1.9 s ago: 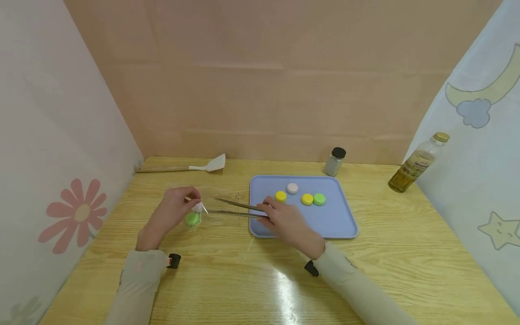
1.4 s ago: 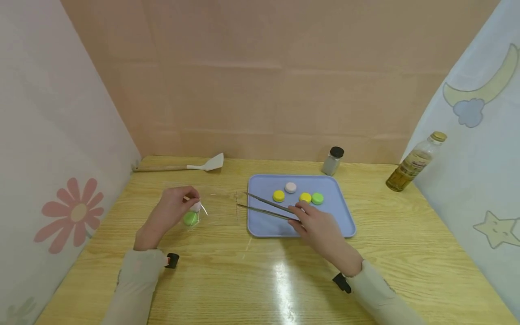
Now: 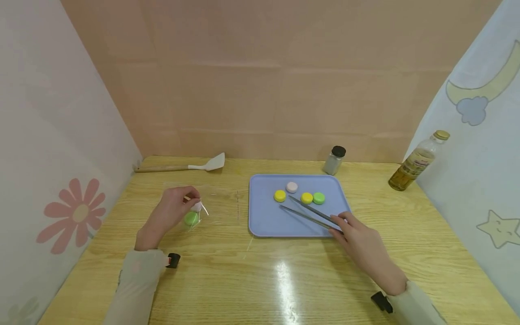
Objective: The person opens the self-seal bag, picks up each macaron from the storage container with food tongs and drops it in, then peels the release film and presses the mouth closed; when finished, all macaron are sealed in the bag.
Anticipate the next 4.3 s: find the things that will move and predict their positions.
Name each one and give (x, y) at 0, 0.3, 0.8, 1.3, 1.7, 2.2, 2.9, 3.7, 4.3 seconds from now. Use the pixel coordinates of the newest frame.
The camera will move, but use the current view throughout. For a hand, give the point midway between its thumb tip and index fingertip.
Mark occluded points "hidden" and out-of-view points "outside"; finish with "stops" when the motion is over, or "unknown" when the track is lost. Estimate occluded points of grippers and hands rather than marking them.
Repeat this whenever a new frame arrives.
metal food tongs: (315, 215) (309, 211) (306, 209) (306, 208) (293, 210) (268, 211) (244, 204) (229, 196) (228, 199)
yellow macaron: (279, 196) (279, 196) (280, 195) (278, 196) (263, 198) (235, 202) (214, 199) (203, 193) (201, 194)
right hand: (333, 227) (330, 224) (326, 222) (326, 223) (314, 223) (285, 221) (260, 211) (246, 203) (242, 204)

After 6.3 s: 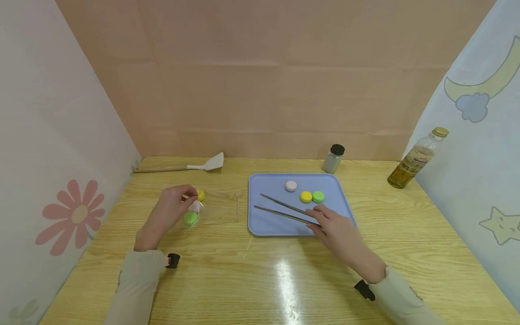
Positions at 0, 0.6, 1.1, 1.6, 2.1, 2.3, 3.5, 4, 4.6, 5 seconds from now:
metal food tongs: (288, 210) (319, 218) (339, 221) (352, 221) (351, 221) (348, 218) (346, 213) (342, 210) (308, 216) (284, 214)
green macaron: (318, 196) (318, 196) (318, 196) (318, 196) (318, 196) (318, 196) (321, 196) (313, 193) (275, 204) (252, 204)
right hand: (310, 222) (344, 233) (364, 239) (378, 240) (377, 240) (374, 238) (370, 231) (367, 229) (332, 230) (307, 225)

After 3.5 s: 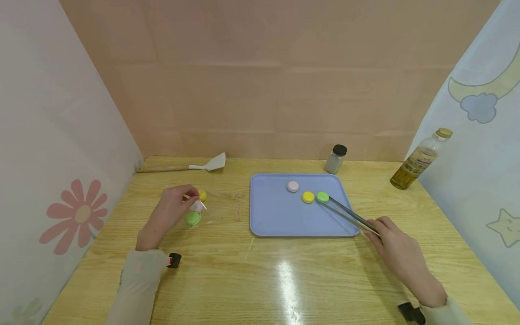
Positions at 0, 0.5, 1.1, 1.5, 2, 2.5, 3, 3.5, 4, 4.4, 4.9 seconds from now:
metal food tongs: (349, 214) (343, 211) (310, 216) (286, 214) (272, 212) (256, 214) (245, 216) (239, 216) (239, 217) (242, 218) (271, 211)
green macaron: (323, 197) (315, 193) (276, 204) (253, 204) (241, 204) (224, 209) (212, 214) (205, 216) stops
right hand: (372, 232) (369, 230) (334, 231) (308, 226) (292, 222) (276, 221) (263, 221) (256, 221) (257, 222) (264, 222) (293, 220)

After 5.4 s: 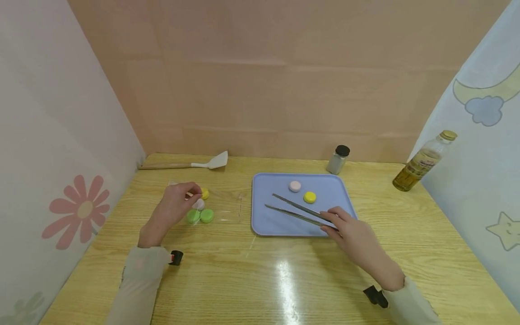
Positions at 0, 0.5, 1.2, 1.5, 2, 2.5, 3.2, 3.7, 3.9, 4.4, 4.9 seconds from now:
metal food tongs: (301, 211) (327, 217) (346, 222) (342, 218) (337, 214) (336, 213) (322, 215) (292, 218) (279, 215) (264, 213) (249, 211)
yellow macaron: (310, 197) (310, 197) (310, 197) (310, 197) (310, 197) (309, 198) (294, 200) (261, 206) (248, 207) (232, 207) (219, 206)
right hand: (324, 224) (354, 235) (373, 240) (366, 235) (361, 231) (357, 228) (347, 231) (313, 229) (301, 227) (282, 222) (267, 218)

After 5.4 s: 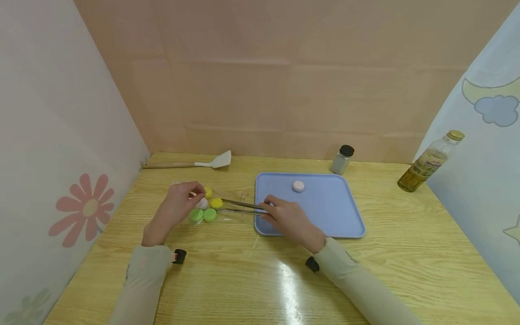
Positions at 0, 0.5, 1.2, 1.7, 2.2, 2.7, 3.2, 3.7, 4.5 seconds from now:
metal food tongs: (245, 208) (244, 208) (257, 209) (279, 211) (309, 212) (327, 211) (329, 208) (322, 202) (322, 202)
right hand: (263, 215) (261, 215) (275, 218) (299, 222) (330, 225) (349, 224) (353, 224) (345, 216) (343, 216)

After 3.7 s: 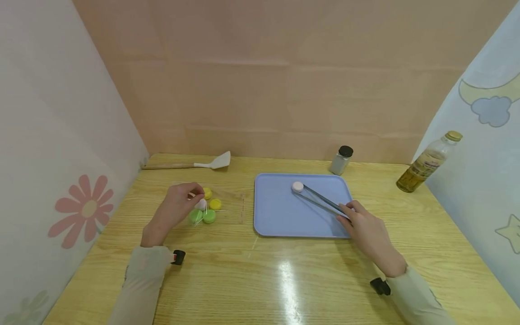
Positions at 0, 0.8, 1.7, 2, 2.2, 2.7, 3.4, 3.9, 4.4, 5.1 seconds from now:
metal food tongs: (322, 202) (321, 202) (293, 215) (277, 216) (270, 214) (260, 207) (250, 200) (246, 199) (248, 200) (257, 204)
pink macaron: (297, 187) (297, 188) (261, 203) (245, 207) (238, 206) (229, 201) (222, 194) stops
right hand: (344, 217) (343, 217) (312, 226) (296, 226) (289, 224) (275, 216) (266, 209) (262, 207) (262, 208) (275, 213)

